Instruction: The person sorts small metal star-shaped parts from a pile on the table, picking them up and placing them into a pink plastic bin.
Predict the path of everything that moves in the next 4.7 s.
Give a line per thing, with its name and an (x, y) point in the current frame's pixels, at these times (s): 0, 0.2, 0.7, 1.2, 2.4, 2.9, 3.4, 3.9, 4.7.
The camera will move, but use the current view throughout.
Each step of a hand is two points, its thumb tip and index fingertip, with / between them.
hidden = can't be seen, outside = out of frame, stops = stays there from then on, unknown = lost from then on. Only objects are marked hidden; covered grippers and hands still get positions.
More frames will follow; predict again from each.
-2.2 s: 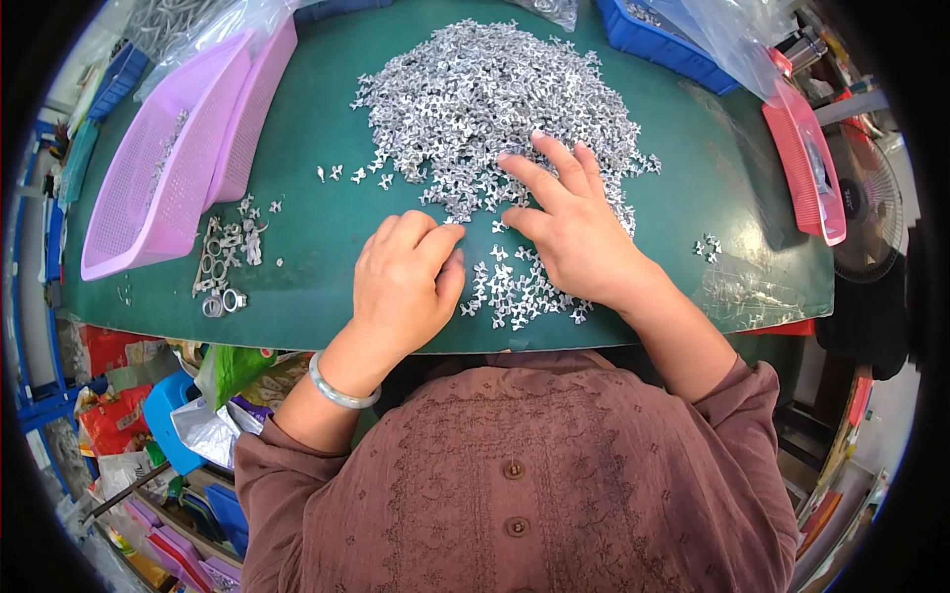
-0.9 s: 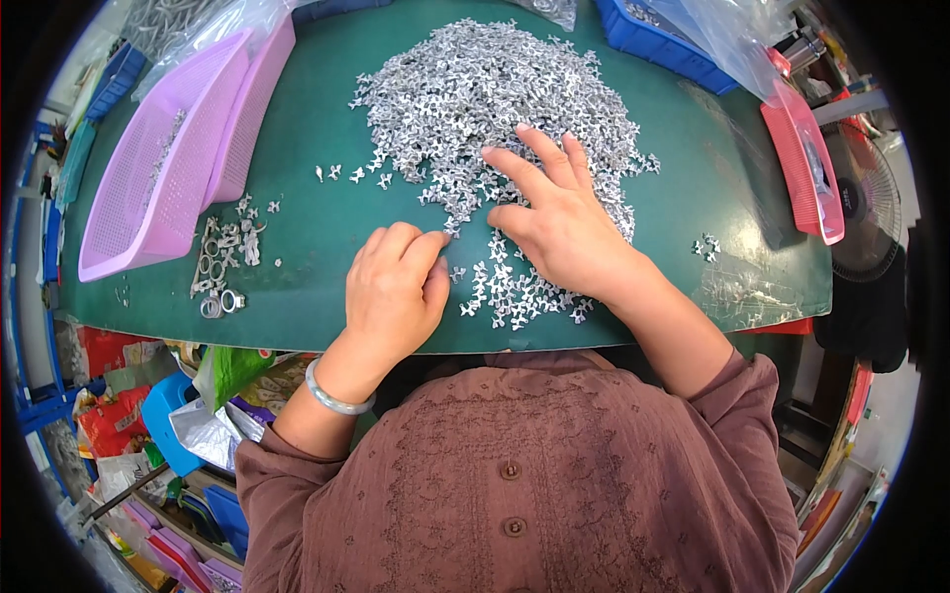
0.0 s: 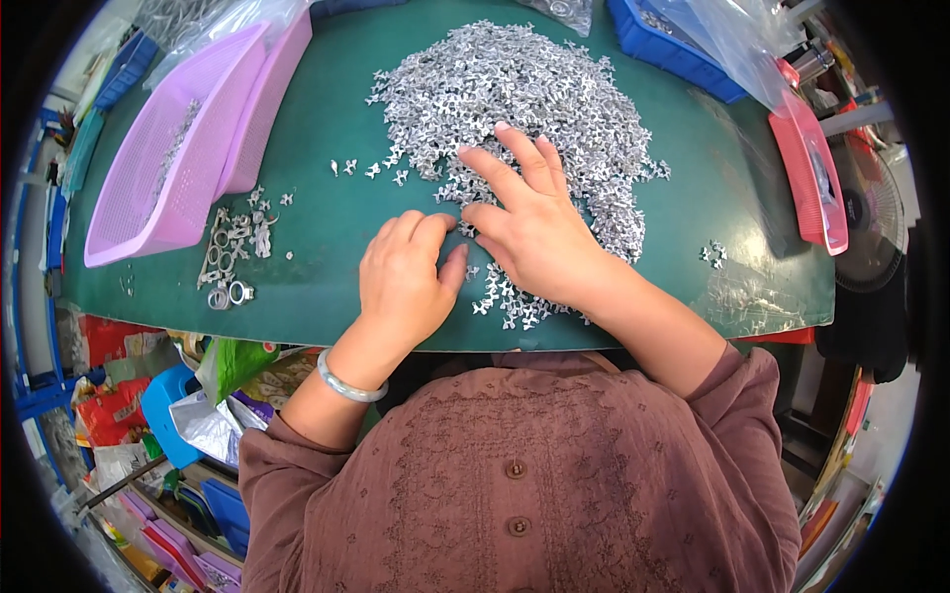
single metal star-shaped part: hidden hidden hidden (480, 247) (508, 250) hidden hidden hidden hidden
left hand: (456, 249)/(451, 225) (457, 248)/(450, 226) (459, 250)/(454, 233) (464, 259)/(463, 249) (493, 253)/(504, 258) (457, 264)/(474, 244) (448, 241)/(456, 220) (463, 239)/(474, 214) (468, 228)/(461, 218)
right hand: (484, 233)/(479, 221) (488, 233)/(483, 226) (500, 242)/(499, 236) (498, 233)/(498, 229) unknown

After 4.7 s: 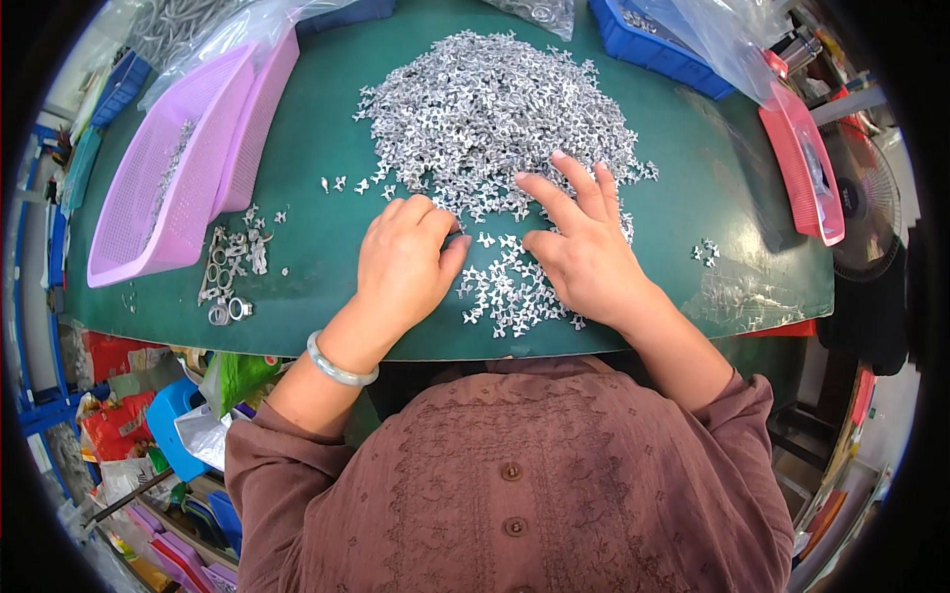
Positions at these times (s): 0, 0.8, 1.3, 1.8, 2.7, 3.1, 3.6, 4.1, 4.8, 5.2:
left hand: (457, 239)/(450, 229) (431, 237)/(433, 233) (428, 264)/(451, 248) (455, 233)/(473, 212) (443, 242)/(461, 229) (440, 241)/(459, 233) (424, 237)/(449, 224) (420, 236)/(448, 216) (419, 239)/(443, 226) (425, 242)/(448, 233)
right hand: (543, 253)/(542, 250) (545, 254)/(524, 240) (527, 256)/(502, 241) (535, 240)/(512, 231) (535, 232)/(506, 218) (535, 239)/(499, 229) (525, 234)/(484, 215) (527, 233)/(494, 220) (528, 222)/(497, 205) (528, 219)/(498, 207)

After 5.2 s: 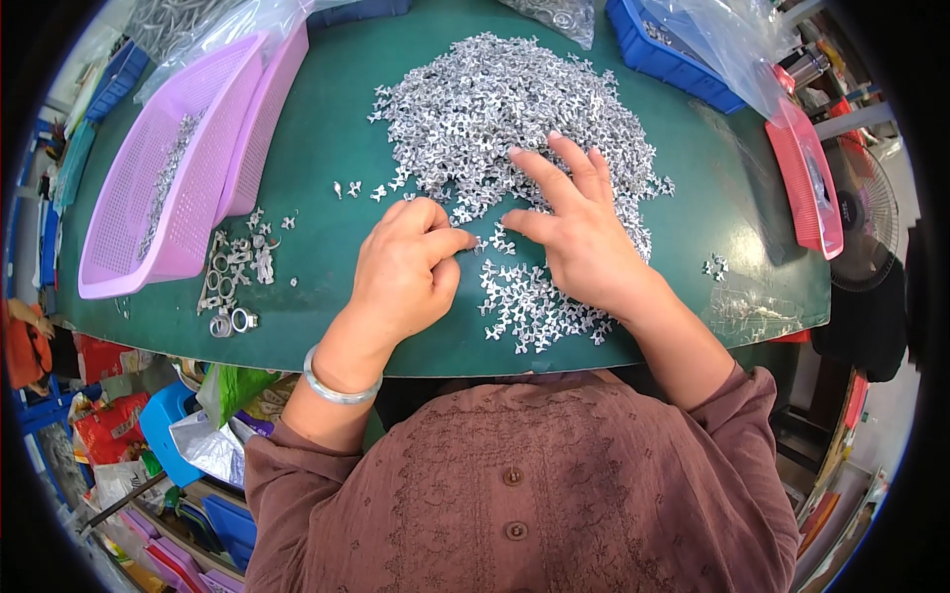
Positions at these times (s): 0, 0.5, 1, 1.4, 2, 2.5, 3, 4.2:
single metal star-shaped part: hidden hidden hidden hidden (488, 224) (475, 221) (557, 221) hidden
left hand: (444, 253)/(468, 244) (439, 257)/(468, 247) (438, 258)/(466, 247) (439, 258)/(468, 247) (458, 242)/(471, 230) (459, 231)/(465, 231) (452, 231)/(458, 229) (430, 243)/(435, 228)
right hand: (548, 232)/(518, 218) (545, 234)/(530, 224) (522, 235)/(527, 226) (527, 228)/(525, 223) (505, 231)/(505, 217) (486, 239)/(494, 225) (569, 236)/(581, 228) (511, 253)/(509, 251)

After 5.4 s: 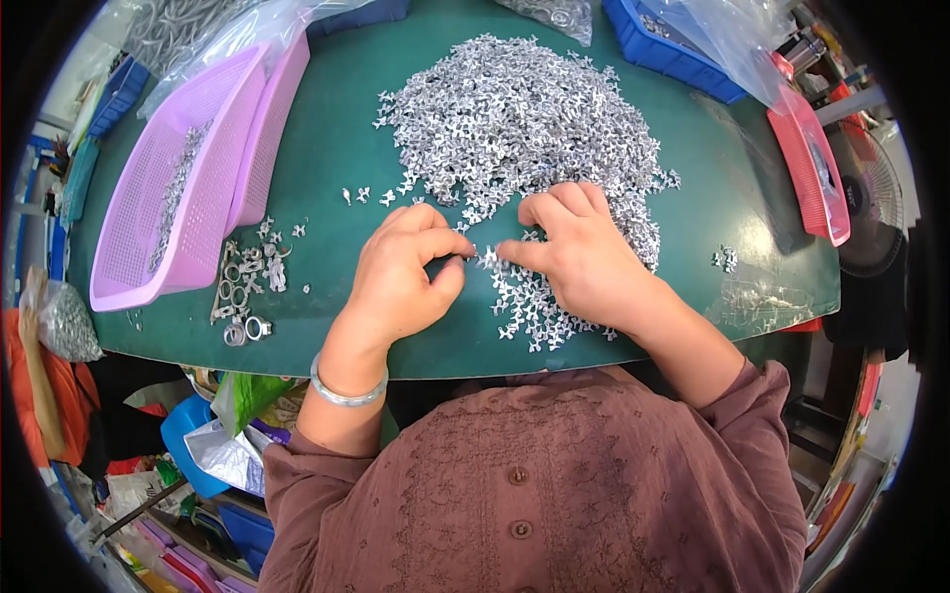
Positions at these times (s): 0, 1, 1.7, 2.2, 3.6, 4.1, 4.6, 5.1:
handful of metal star-shaped parts: (540, 308) (540, 308) (540, 308) (540, 308) (540, 308) (540, 308) (552, 291) (547, 293)
left hand: (452, 263)/(467, 246) (455, 268)/(486, 245) (472, 266)/(510, 246) (471, 266)/(516, 242) (521, 279)/(530, 245) (506, 314)/(496, 244) (550, 340)/(537, 233) (552, 318)/(551, 240)
right hand: (548, 252)/(514, 242) (578, 254)/(543, 233) (579, 252)/(547, 231) (593, 253)/(566, 236) (574, 254)/(555, 229) (630, 256)/(611, 231) (574, 330)/(570, 292) (562, 317)/(554, 280)

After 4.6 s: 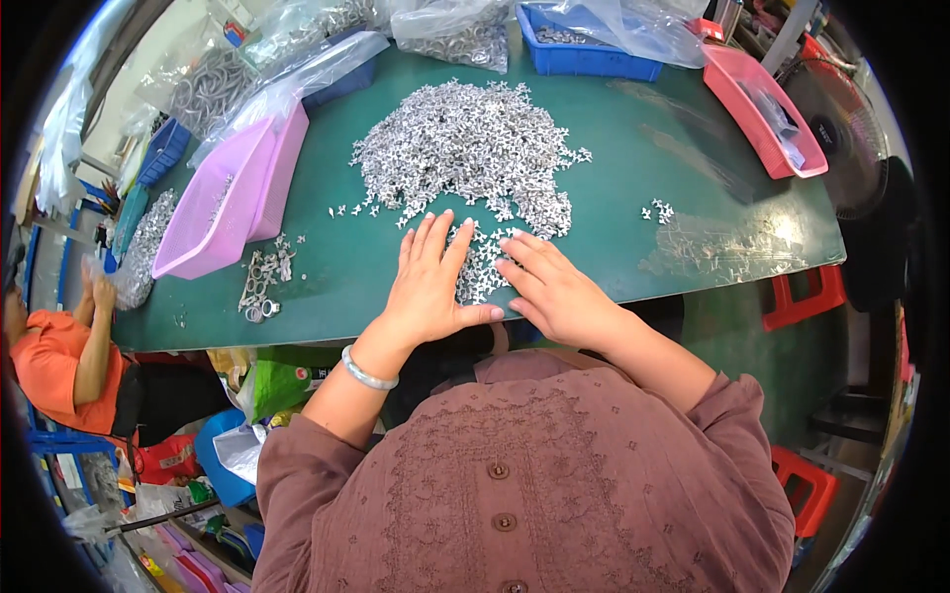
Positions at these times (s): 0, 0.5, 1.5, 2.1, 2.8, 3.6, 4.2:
handful of metal star-shaped parts: (484, 265) (481, 267) (451, 274) (445, 259) (402, 194) (217, 203) hidden
left hand: (499, 315)/(469, 223) (498, 295)/(480, 226) (469, 302)/(443, 241) (450, 271)/(433, 253) (420, 206)/(416, 202) (210, 192)/(212, 204) (186, 195)/(184, 191)
right hand: (515, 302)/(502, 266) (506, 293)/(488, 258) (470, 289)/(449, 244) (451, 262)/(459, 250) (409, 197)/(420, 204) (193, 192)/(210, 182) (205, 175)/(216, 164)

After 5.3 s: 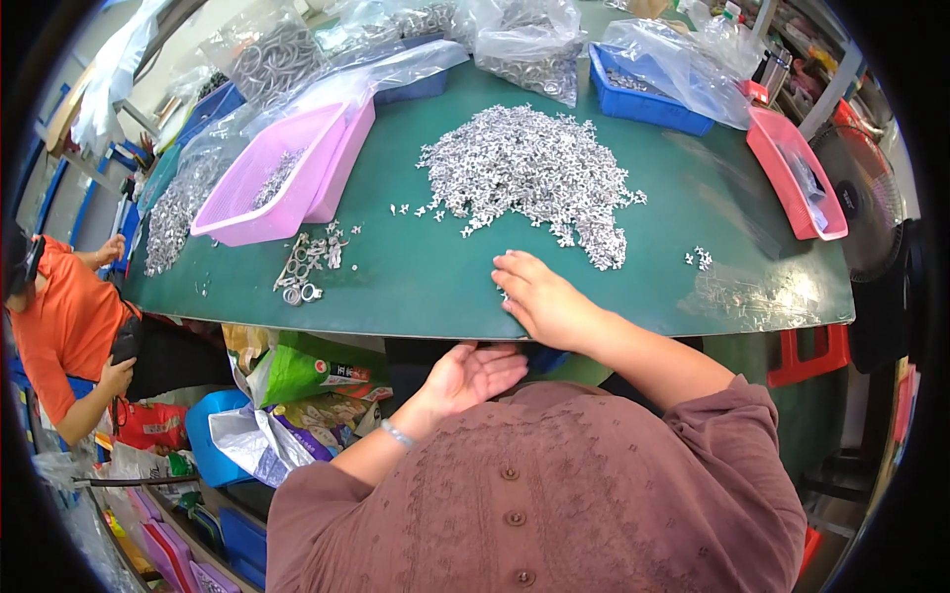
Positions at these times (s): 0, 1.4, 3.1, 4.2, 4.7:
small bunch of metal star-shaped parts: (505, 295) (235, 178) hidden hidden hidden
left hand: (485, 340)/(517, 348) (231, 146)/(247, 147) (532, 276)/(525, 233) (537, 285)/(525, 244) (554, 296)/(554, 258)
right hand: (505, 306)/(492, 276) (499, 248)/(491, 243) (559, 262)/(543, 227) (561, 259)/(540, 249) (593, 247)/(572, 231)

